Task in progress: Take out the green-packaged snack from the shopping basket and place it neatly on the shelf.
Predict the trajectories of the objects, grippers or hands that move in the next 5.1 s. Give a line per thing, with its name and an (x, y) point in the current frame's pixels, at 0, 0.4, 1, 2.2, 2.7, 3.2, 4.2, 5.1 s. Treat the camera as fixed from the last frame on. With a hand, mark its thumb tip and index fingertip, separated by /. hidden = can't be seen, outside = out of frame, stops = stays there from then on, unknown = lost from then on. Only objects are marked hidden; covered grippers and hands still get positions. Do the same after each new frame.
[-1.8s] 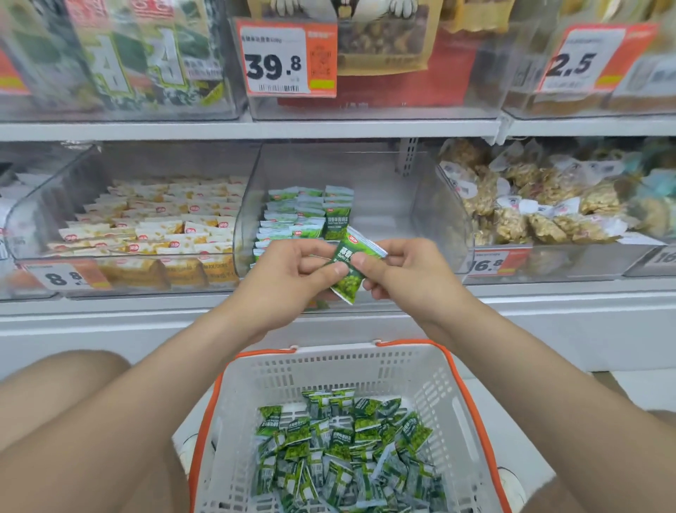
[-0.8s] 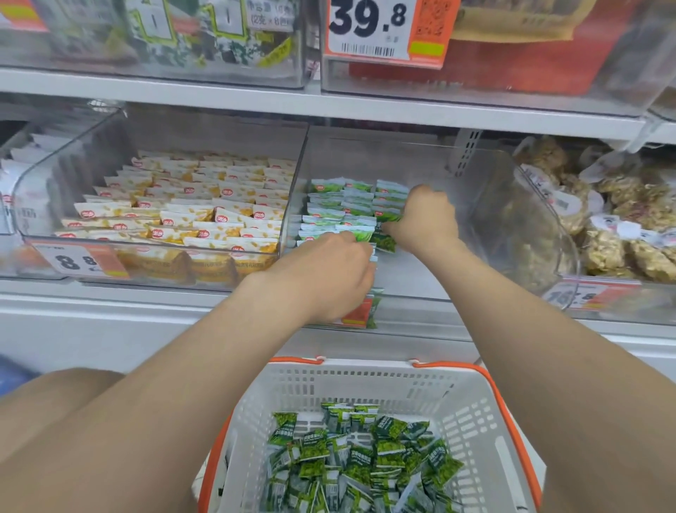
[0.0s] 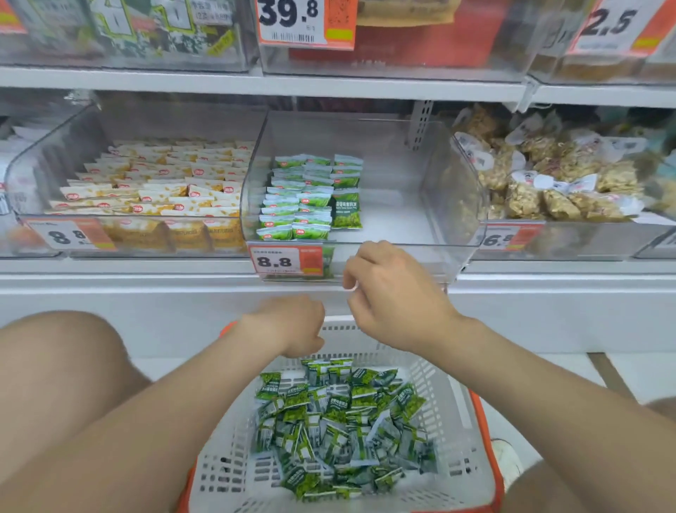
green snack packet: hidden hidden hidden (357, 214) (366, 218) (346, 216) (344, 208) (343, 210)
left hand: (319, 335)/(303, 337) (284, 398)/(287, 396) (287, 417)/(293, 411) (368, 241)/(368, 223) (326, 219)/(319, 204) (323, 223)/(319, 218) (324, 221)/(318, 218) (308, 452)/(301, 461)
right hand: (359, 288)/(353, 288) (349, 369)/(346, 375) (348, 368)/(347, 372) (361, 202)/(365, 199) (361, 220)/(371, 212) (341, 217)/(354, 200) (357, 212)/(348, 188) (375, 428)/(372, 434)

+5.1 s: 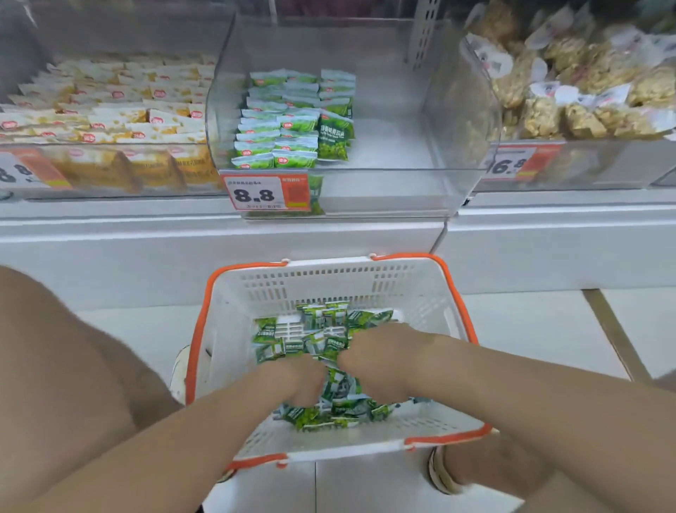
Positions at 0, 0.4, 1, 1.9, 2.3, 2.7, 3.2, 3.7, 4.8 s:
green snack packet: hidden hidden (340, 305) (360, 111) (339, 139) (336, 139) stops
green snack packet: (264, 329) (264, 329) (264, 329) (264, 329) (264, 329) (264, 329) (264, 329) (264, 329) (285, 317)
left hand: (305, 388)/(298, 396) (313, 421)/(313, 427) (338, 286)/(355, 287) (314, 130)/(313, 113) (310, 148)/(307, 147) (309, 146)/(307, 145) (307, 131)/(302, 144) (298, 293)/(285, 295) (307, 335)/(289, 331)
right hand: (370, 365)/(367, 370) (374, 365)/(370, 371) (376, 319)/(340, 284) (351, 113)/(367, 105) (331, 146)/(350, 133) (324, 145)/(354, 119) (341, 131)/(345, 137) (344, 279)/(336, 275) (333, 315)/(332, 318)

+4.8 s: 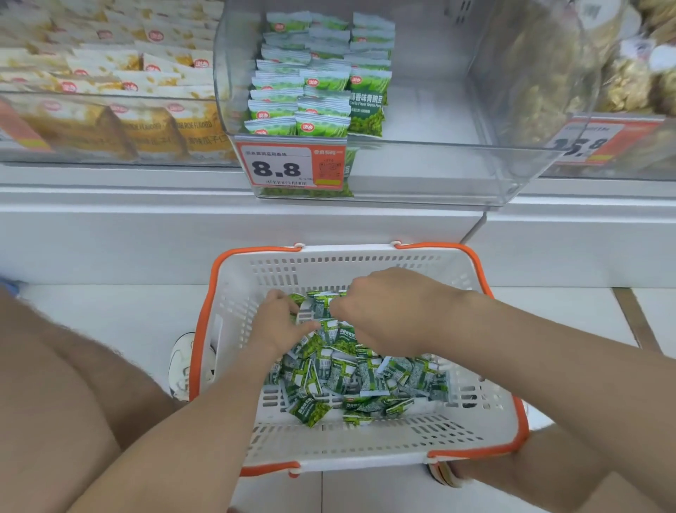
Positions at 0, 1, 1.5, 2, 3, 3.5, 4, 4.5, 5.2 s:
green snack packet: (296, 303) (385, 102) (384, 59) (373, 109) (370, 110) (370, 110) (370, 110) (370, 110) hidden
green snack packet: hidden (290, 331) (290, 331) (290, 331) (290, 331) (290, 331) (290, 331) (344, 268) (391, 91)
left hand: (319, 323)/(299, 317) (398, 65)/(390, 93) (383, 74)/(360, 29) (304, 98)/(324, 107) (321, 281)/(307, 289) (279, 378)/(276, 341) (278, 374)/(293, 351) (351, 294)/(363, 254) (379, 126)/(350, 47)
right hand: (358, 313)/(357, 316) (401, 107)/(399, 103) (389, 52)/(394, 55) (376, 116)/(405, 116) (370, 294)/(374, 299) (363, 338)/(367, 342) (360, 331)/(370, 339) (370, 282)/(351, 231) (394, 79)/(414, 79)

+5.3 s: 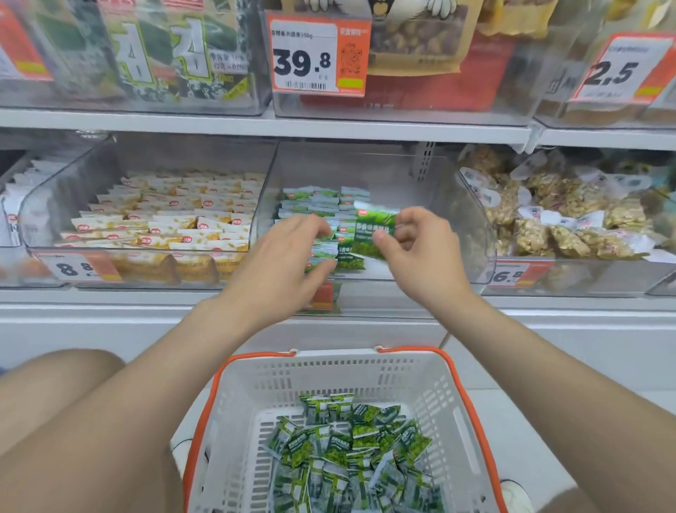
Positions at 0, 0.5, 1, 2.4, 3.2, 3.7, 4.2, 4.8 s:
green snack packet: (373, 232) (350, 256) (351, 257) (351, 257) (351, 257) hidden hidden hidden
green snack packet: hidden hidden hidden (301, 456) (365, 337) (374, 240) (349, 265) (351, 268)
left hand: (336, 262)/(328, 236) (340, 280)/(311, 280) (332, 266)/(305, 279) (287, 470)/(298, 446) (373, 336)/(374, 311) (329, 271)/(324, 242) (318, 293)/(311, 289) (324, 402)/(319, 396)
right hand: (375, 231)/(391, 222) (349, 262)/(372, 232) (385, 239)/(376, 229) (348, 420)/(348, 422) (370, 323)/(376, 306) (368, 234)/(383, 229) (349, 264)/(370, 246) (351, 381)/(343, 380)

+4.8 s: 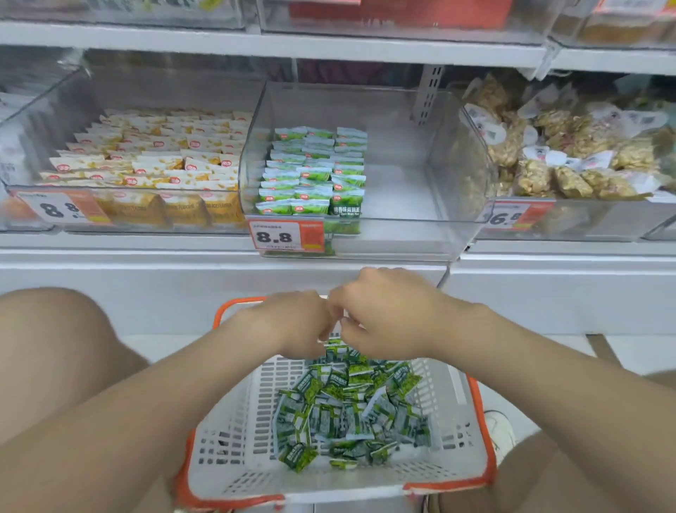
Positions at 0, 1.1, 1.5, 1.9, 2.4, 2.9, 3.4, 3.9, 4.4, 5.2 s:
green snack packet: hidden (320, 386) (364, 309) (366, 246) (381, 179) (347, 226) stops
green snack packet: (297, 456) (297, 456) (297, 456) (297, 456) (297, 456) (297, 456) (297, 456) (312, 462) (309, 451) (354, 256)
left hand: (319, 344)/(314, 338) (323, 396)/(317, 396) (372, 307)/(364, 312) (360, 261)/(348, 237) (316, 210)/(324, 201) (306, 231)/(318, 225) (348, 313)/(338, 310) (293, 461)/(308, 460) (304, 452)/(311, 437) (351, 253)/(373, 244)
right hand: (345, 319)/(337, 320) (363, 353)/(359, 357) (369, 334)/(363, 279) (371, 265)/(371, 250) (373, 178)/(379, 165) (365, 201)/(363, 191) (376, 341)/(374, 340) (374, 389)/(371, 395) (362, 378)/(356, 381) (357, 275)/(344, 241)

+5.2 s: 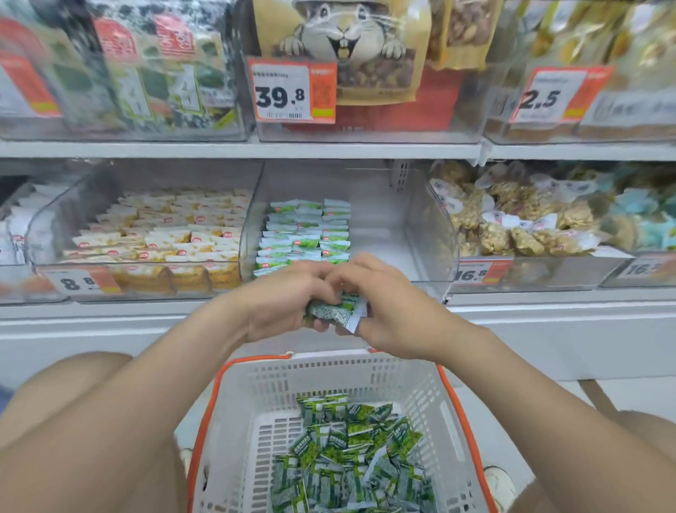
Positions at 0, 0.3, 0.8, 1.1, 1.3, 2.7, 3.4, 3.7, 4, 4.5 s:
green snack packet: (337, 312) (342, 233) (356, 240) (338, 278) (335, 286) (339, 293) stops
green snack packet: hidden hidden hidden hidden hidden hidden (368, 340) (370, 298) (377, 236) (365, 219)
left hand: (336, 308)/(355, 299) (342, 217)/(345, 235) (338, 273)/(321, 261) (314, 294)/(299, 290) (310, 293)/(297, 289) (351, 435)/(348, 436) (350, 344)/(367, 343) (356, 313)/(355, 302) (331, 249)/(333, 248) (332, 247)/(324, 241)
right hand: (342, 327)/(329, 299) (345, 240)/(354, 250) (357, 236)/(360, 236) (351, 269)/(345, 270) (348, 275)/(343, 280) (390, 386)/(390, 393) (370, 338)/(379, 341) (372, 295)/(372, 293) (377, 230)/(384, 228) (374, 213)/(375, 206)

